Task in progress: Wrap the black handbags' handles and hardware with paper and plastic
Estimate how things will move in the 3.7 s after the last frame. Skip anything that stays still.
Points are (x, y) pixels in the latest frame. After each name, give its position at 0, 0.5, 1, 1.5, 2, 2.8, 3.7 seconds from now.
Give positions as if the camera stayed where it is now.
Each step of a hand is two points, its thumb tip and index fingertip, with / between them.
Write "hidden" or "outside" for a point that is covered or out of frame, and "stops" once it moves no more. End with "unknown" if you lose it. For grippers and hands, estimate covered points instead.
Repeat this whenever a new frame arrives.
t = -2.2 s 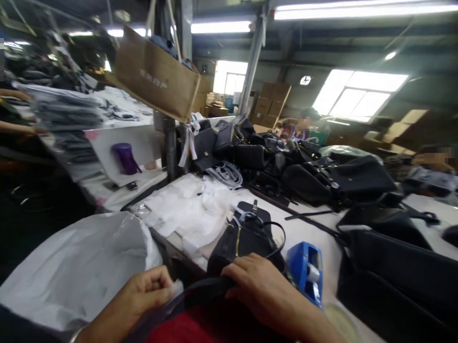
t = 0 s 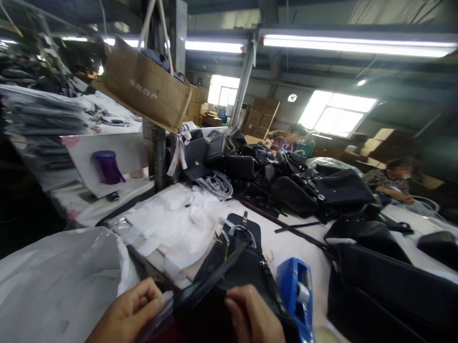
black handbag with gold zipper: (229, 274) (232, 283) (235, 291) (241, 281) (232, 268) (228, 258) (240, 242)
translucent white strap sleeve: (157, 314) (161, 317) (164, 319) (168, 321) (161, 284) (189, 249) (204, 232)

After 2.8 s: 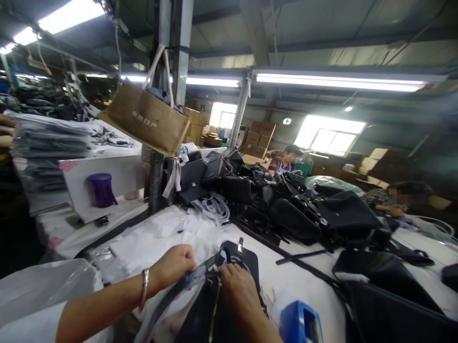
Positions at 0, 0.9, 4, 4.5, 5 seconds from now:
black handbag with gold zipper: (218, 305) (233, 282) (227, 308) (223, 313) (233, 304)
translucent white strap sleeve: (172, 293) (193, 269) (187, 277) (217, 190) (241, 210)
left hand: (192, 267)/(191, 266) (216, 246)/(216, 244) unknown
right hand: (224, 278)/(219, 273) (229, 250)/(226, 250) (237, 265)/(233, 261) (228, 266)/(232, 264) (242, 256)/(236, 261)

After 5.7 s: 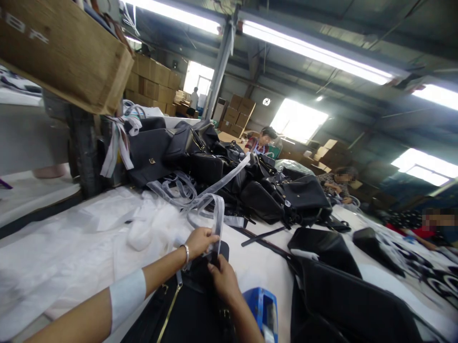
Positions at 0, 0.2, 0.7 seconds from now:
right hand: (211, 266)/(209, 261) (214, 273)/(216, 275) (213, 271)/(216, 278)

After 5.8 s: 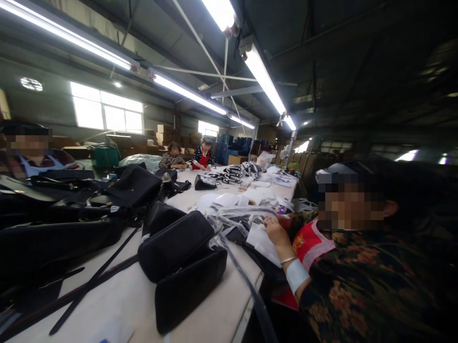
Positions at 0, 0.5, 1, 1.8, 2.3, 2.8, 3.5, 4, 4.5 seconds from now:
right hand: (258, 223)/(255, 223) (256, 223)/(254, 224) outside outside outside outside unknown

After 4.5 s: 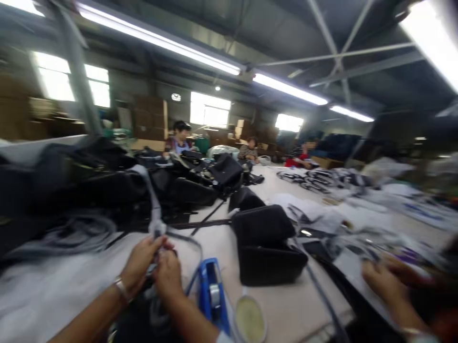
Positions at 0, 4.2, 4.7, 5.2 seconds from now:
black handbag with gold zipper: (143, 319) hidden hidden outside
translucent white strap sleeve: (156, 224) hidden hidden (122, 229)

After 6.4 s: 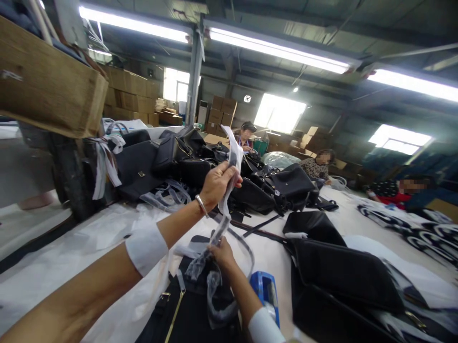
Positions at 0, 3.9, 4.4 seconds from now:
black handbag with gold zipper: (193, 307) (201, 288) (201, 288)
translucent white strap sleeve: (225, 205) (237, 247) (237, 247)
right hand: (211, 245)/(215, 238) (263, 262)/(265, 267) (273, 260)/(270, 262)

